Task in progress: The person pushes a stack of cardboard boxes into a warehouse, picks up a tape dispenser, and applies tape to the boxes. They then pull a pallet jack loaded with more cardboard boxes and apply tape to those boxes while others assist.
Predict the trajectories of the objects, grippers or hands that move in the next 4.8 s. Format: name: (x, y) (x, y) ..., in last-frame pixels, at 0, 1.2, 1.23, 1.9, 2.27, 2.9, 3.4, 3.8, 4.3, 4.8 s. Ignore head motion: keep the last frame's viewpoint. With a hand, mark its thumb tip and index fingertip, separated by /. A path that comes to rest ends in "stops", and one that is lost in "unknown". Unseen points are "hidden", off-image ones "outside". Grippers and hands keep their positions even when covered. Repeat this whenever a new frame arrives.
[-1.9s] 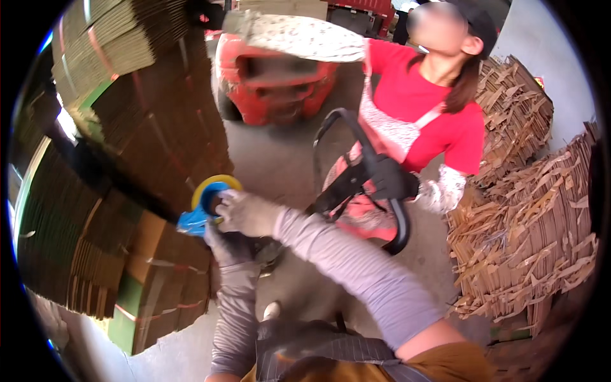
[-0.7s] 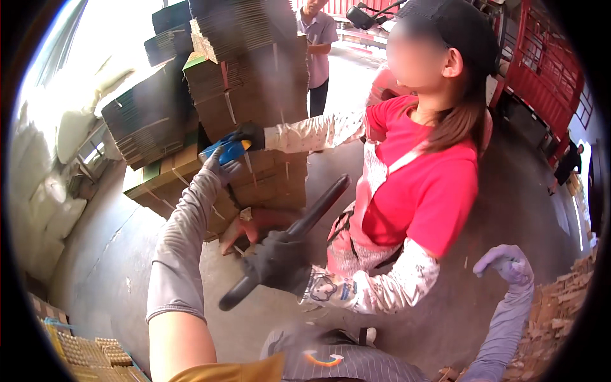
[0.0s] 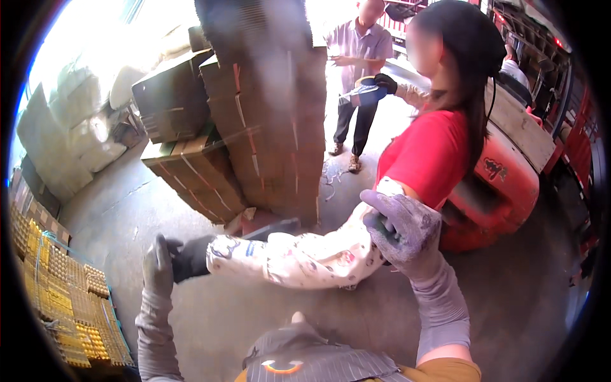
red pallet jack with black handle: (258, 229) (258, 229) (258, 229) (258, 229) (258, 229) (258, 229) (258, 229) (258, 229) (258, 229) (226, 201)
left hand: (158, 236)/(178, 249) (214, 30)/(182, 33) (216, 28)/(184, 32) (205, 33)/(182, 33) unknown
right hand: (373, 217)/(374, 196) (308, 110)/(324, 91) (308, 111)/(325, 91) (298, 108)/(313, 94) (302, 107)/(317, 90) (302, 107)/(319, 89) (301, 106)/(321, 93) (311, 107)/(325, 91) (312, 73)/(328, 51) (268, 29)/(261, 5)

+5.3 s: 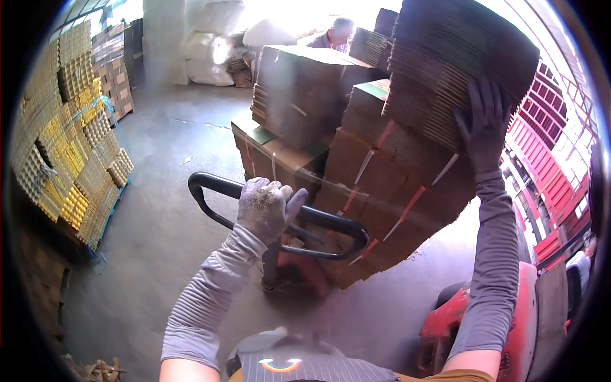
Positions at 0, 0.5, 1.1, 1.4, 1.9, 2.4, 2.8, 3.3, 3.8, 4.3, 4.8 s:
red pallet jack with black handle: (272, 250) (280, 241) (281, 280) (284, 284) stops
left hand: (302, 193)/(285, 203) (296, 235)/(312, 208) (261, 111)/(255, 96) (269, 132)/(277, 113) (259, 131)/(273, 113) (252, 139)/(269, 127) (248, 143)/(265, 131) stops
right hand: (460, 110)/(472, 82) (412, 140)/(429, 112) (320, 218)/(321, 222) (292, 123)/(316, 107) (283, 70)/(286, 58) stops

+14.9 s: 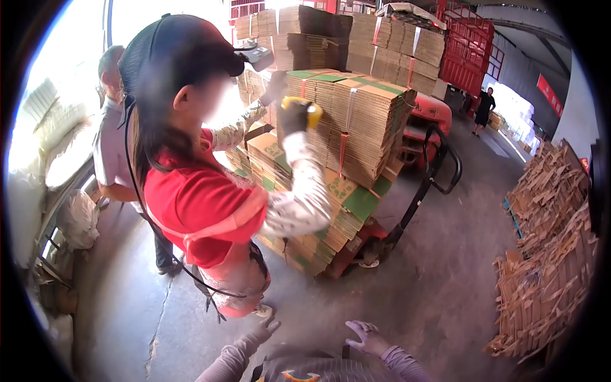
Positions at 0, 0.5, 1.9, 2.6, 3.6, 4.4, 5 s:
left hand: (280, 324)/(274, 316) (270, 335)/(269, 333) (382, 124)/(356, 107) (388, 132)/(359, 113) (383, 135)/(358, 114) (363, 224)/(351, 202) (350, 215)/(334, 211)
right hand: (347, 342)/(350, 323) (341, 347)/(343, 328) (386, 361)/(390, 353) (456, 174)/(464, 168) (455, 173)/(459, 166) (455, 173)/(459, 165) (456, 167)/(460, 160)

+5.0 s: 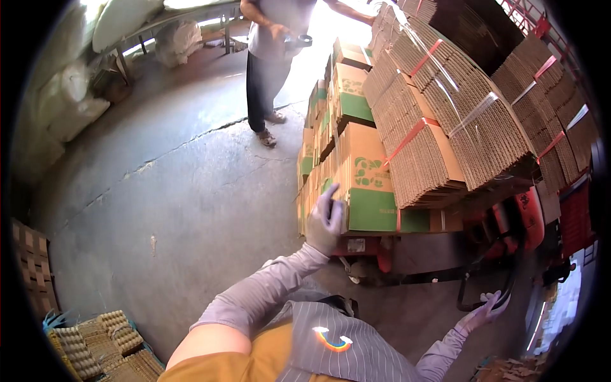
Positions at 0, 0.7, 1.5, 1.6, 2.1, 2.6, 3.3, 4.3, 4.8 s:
left hand: (350, 210)/(343, 190) (370, 228)/(378, 198) (370, 229)/(379, 196) (371, 230)/(380, 195) (372, 235)/(381, 196) (326, 288)/(338, 275) (243, 315)/(238, 307) (230, 355)/(225, 344) (219, 362)/(225, 352)
right hand: (498, 294)/(507, 291) (493, 295)/(504, 293) (495, 290)/(506, 290) (494, 289)/(506, 289) (492, 291)/(504, 287) (493, 284)/(507, 279) (467, 293)/(484, 288) (296, 372)/(295, 366) (304, 378)/(304, 373)

